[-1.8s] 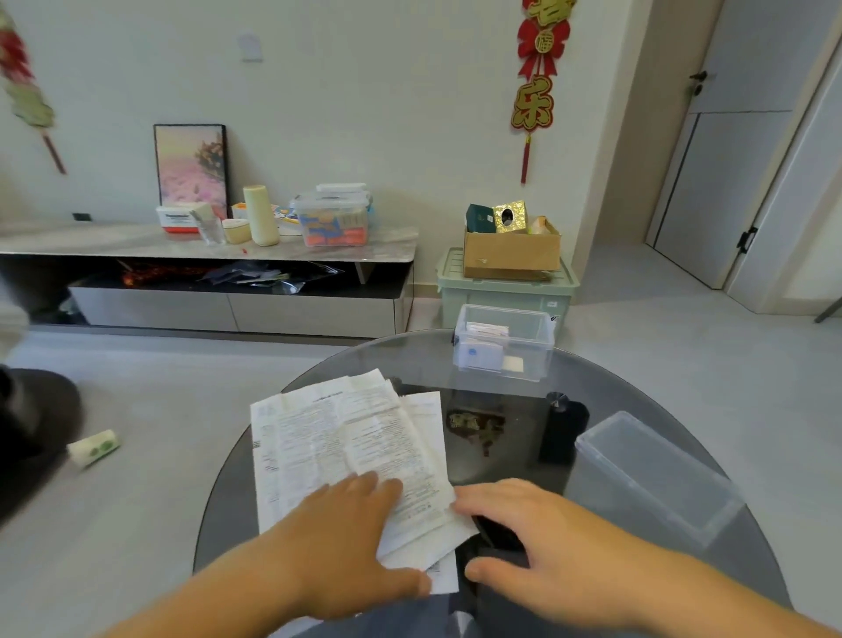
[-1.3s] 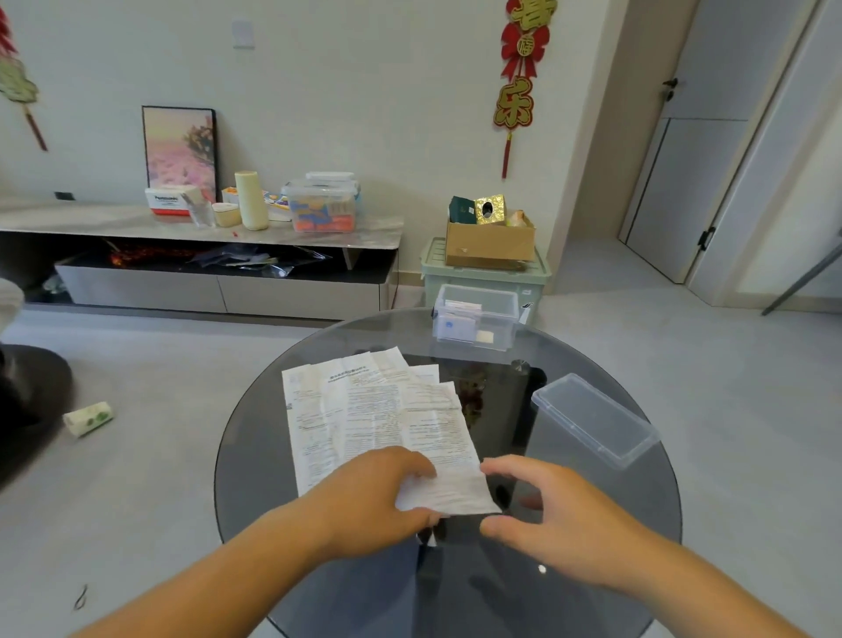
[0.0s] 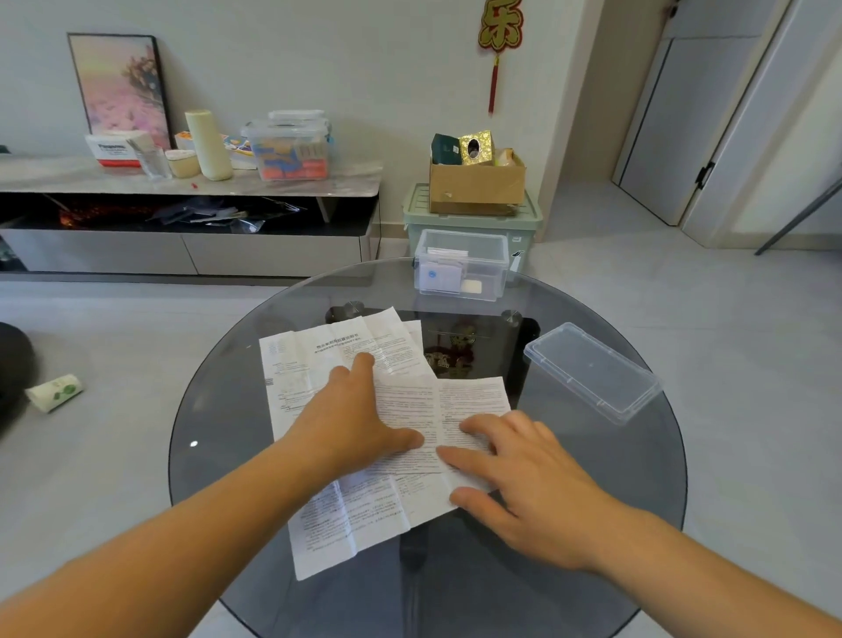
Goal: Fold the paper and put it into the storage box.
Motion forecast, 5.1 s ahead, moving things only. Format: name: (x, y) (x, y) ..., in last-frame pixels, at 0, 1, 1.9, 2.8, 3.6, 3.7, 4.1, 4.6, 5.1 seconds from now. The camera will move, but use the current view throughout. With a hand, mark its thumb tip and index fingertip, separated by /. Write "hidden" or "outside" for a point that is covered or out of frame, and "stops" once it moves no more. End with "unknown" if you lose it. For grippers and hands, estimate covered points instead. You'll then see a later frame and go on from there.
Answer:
white printed paper leaflet: (434, 424) (436, 424) (463, 441) (470, 435) (469, 444) (468, 439) (487, 453) (494, 461) (492, 451)
left hand: (422, 433)/(378, 358) (419, 421)/(387, 351) (444, 443)/(432, 459) (478, 459)/(439, 404) (468, 427)/(438, 389) (463, 419)/(444, 389) (462, 456)/(476, 453) (484, 470)/(472, 459) (500, 466)/(475, 414)
right hand: (457, 485)/(437, 438) (461, 517)/(436, 460) (468, 513)/(462, 444) (482, 464)/(495, 396) (477, 494)/(462, 447) (475, 500)/(464, 451) (494, 484)/(482, 452) (520, 475)/(520, 482) (500, 471)/(507, 411)

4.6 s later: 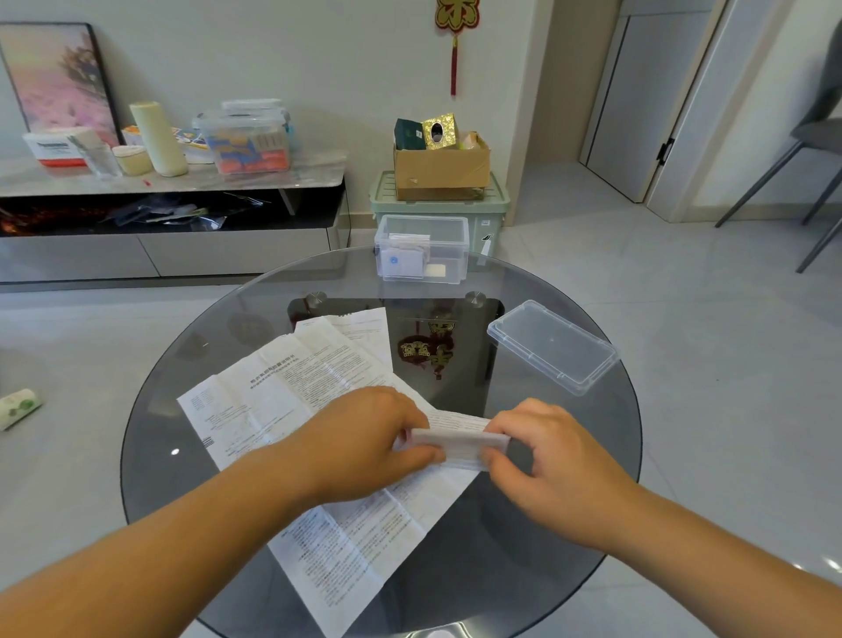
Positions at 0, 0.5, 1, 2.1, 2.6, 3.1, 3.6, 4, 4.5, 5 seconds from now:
white printed paper leaflet: (458, 441) (458, 431) (458, 434) (463, 434) (462, 449) (478, 445) (478, 443) (480, 440) (458, 346) (410, 204)
left hand: (444, 450)/(435, 440) (463, 445)/(436, 395) (448, 446)/(445, 401) (458, 410)/(445, 416) (452, 475)/(461, 450) (476, 437)/(468, 422) (481, 448)/(475, 420) (483, 454)/(472, 423) (467, 357)/(461, 354) (414, 212)/(401, 197)
right hand: (479, 451)/(479, 458) (460, 449)/(467, 390) (486, 454)/(473, 386) (456, 463)/(470, 444) (483, 476)/(475, 481) (478, 451)/(481, 434) (473, 465)/(487, 431) (479, 474)/(493, 431) (455, 361)/(477, 367) (425, 207)/(427, 213)

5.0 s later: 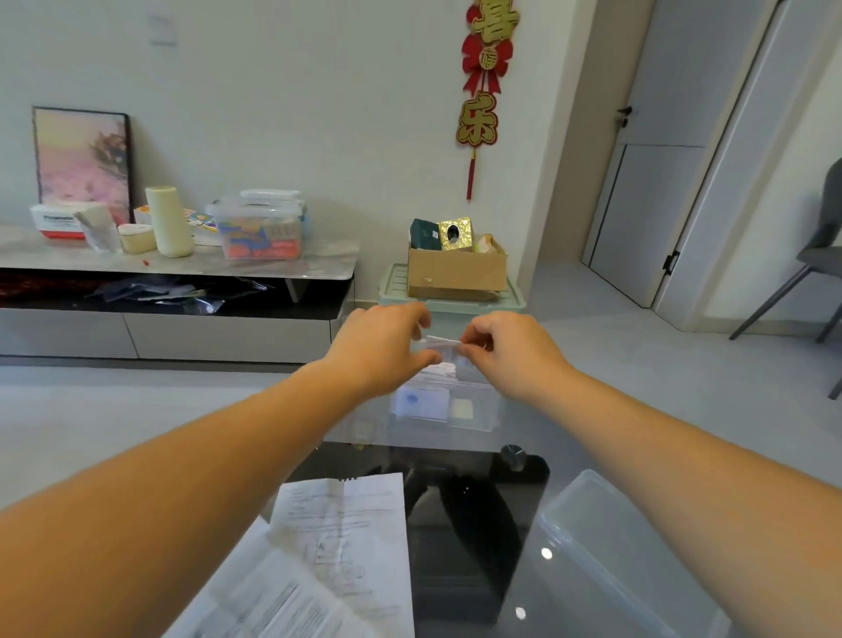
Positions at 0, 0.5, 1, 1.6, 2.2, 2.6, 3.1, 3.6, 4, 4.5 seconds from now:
white printed paper leaflet: (442, 342) (444, 347) (445, 350) (443, 354) (448, 362) (446, 374) (435, 374) hidden hidden hidden
large white printed leaflet with bold title: (270, 599) (270, 599) (270, 599) (270, 599) (270, 599) (270, 599) (270, 599) outside outside outside
left hand: (446, 351)/(429, 328) (455, 414)/(444, 365) (453, 418)/(446, 370) (454, 412)/(442, 379) (453, 413)/(451, 366) (452, 417)/(447, 365) (409, 438)/(395, 412) outside outside outside
right hand: (458, 343)/(461, 350) (457, 344)/(461, 346) (458, 343)/(459, 347) (457, 347)/(455, 352) (458, 349)/(447, 346) (466, 356)/(444, 358) (459, 444)/(442, 446) outside outside outside

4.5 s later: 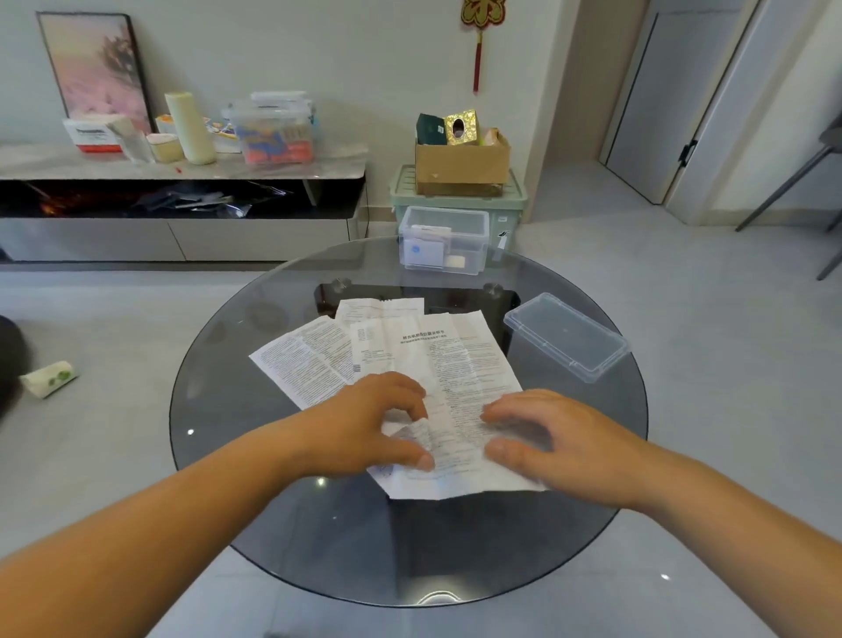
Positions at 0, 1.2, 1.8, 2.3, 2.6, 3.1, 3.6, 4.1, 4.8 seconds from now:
large white printed leaflet with bold title: (441, 408) (445, 356) (431, 367) (431, 366) (435, 369) (456, 362) (456, 386) (456, 395) (455, 396)
left hand: (433, 459)/(427, 429) (397, 344)/(394, 342) (428, 390)/(384, 313) (396, 354)/(362, 298) (389, 367)/(400, 335) (456, 385)/(421, 365) (426, 388)/(404, 355) (443, 405)/(408, 326) (444, 407)/(425, 336)
right hand: (483, 448)/(475, 414) (490, 337)/(525, 296) (448, 406)/(435, 381) (448, 419)/(436, 386) (448, 420)/(451, 378) (455, 398)/(441, 392) (494, 375)/(489, 361) (463, 414)/(481, 358) (460, 428)/(452, 397)

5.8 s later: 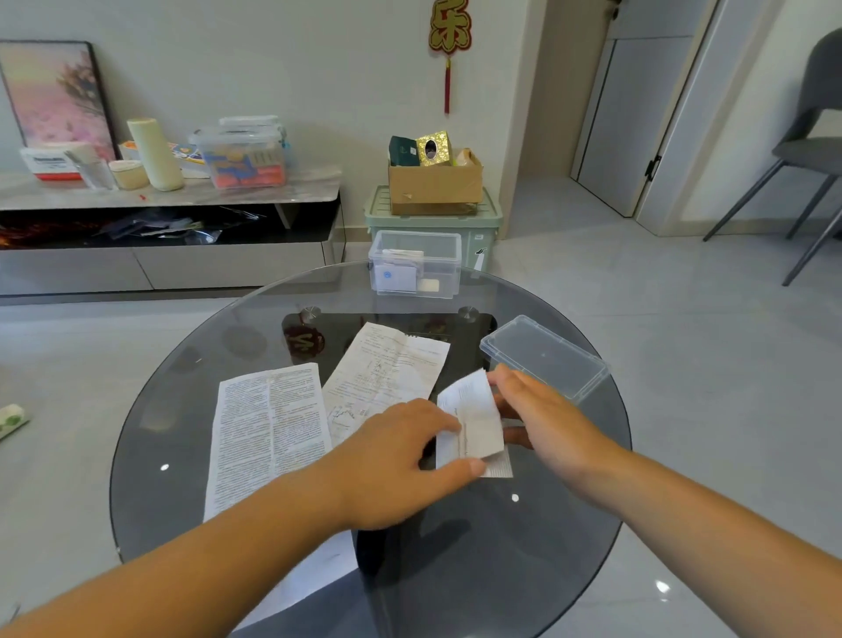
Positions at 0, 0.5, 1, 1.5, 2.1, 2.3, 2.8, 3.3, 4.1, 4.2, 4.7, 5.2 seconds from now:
large white printed leaflet with bold title: (471, 424) (485, 438) (489, 441) (493, 443) (503, 398) (494, 411) (489, 406) (482, 434) (484, 435) (481, 436) stops
left hand: (482, 460)/(470, 427) (488, 484)/(486, 443) (489, 493)/(487, 436) (494, 464)/(481, 437) (485, 414)/(490, 354) (484, 409)/(493, 400) (468, 395)/(454, 382) (453, 473)/(465, 447) (486, 453)/(453, 426) (484, 456)/(454, 412) (479, 439)/(476, 407) (476, 438)/(475, 409)
right hand: (495, 365)/(468, 383) (504, 404)/(488, 411) (522, 450)/(498, 439) (504, 443)/(516, 399) (509, 388)/(509, 392) (489, 418)/(477, 411) (512, 383)/(503, 381) (477, 468)/(476, 422) (488, 445)/(498, 402) (490, 440)/(501, 397) (490, 447)/(474, 425) (503, 438)/(487, 416)

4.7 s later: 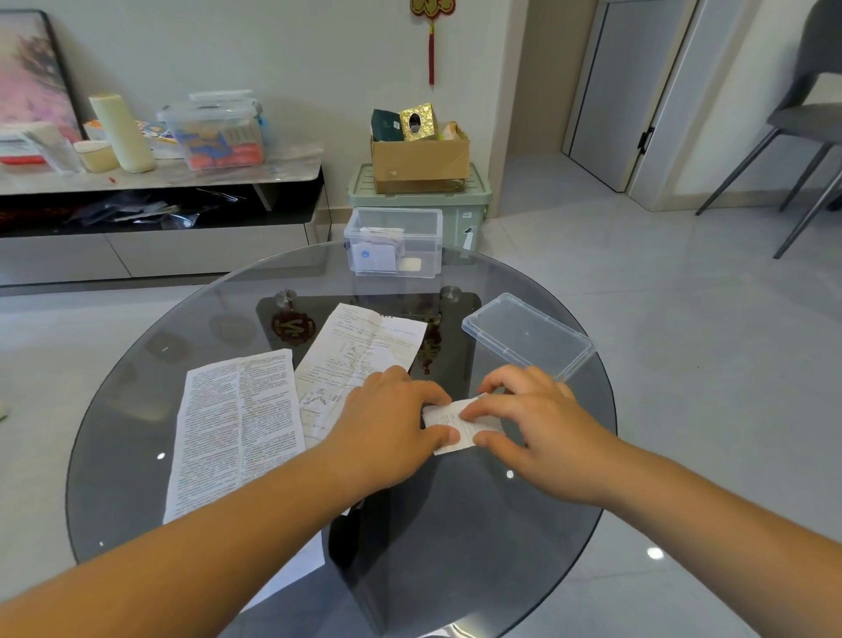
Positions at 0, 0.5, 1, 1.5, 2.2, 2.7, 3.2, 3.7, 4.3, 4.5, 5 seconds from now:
large white printed leaflet with bold title: (459, 425) (459, 425) (465, 423) (470, 421) (394, 237) (383, 202) (387, 212) (390, 221) (385, 224) (380, 219) (380, 219)
left hand: (458, 423)/(456, 390) (456, 422)/(455, 392) (467, 438)/(446, 404) (475, 442)/(463, 401) (409, 257)/(393, 232) (394, 265)/(386, 234) (399, 268)/(390, 237) (396, 266)/(392, 231) (395, 265)/(398, 221) (387, 260)/(385, 202) (367, 393)/(361, 353)
right hand: (469, 431)/(453, 408) (483, 421)/(468, 399) (483, 424)/(470, 377) (470, 420)/(475, 394) (414, 243)/(417, 254) (398, 203)/(398, 207) (403, 206)/(397, 211) (407, 219)/(391, 216) (399, 219)/(390, 232) (411, 207)/(399, 202) (365, 427)/(351, 396)

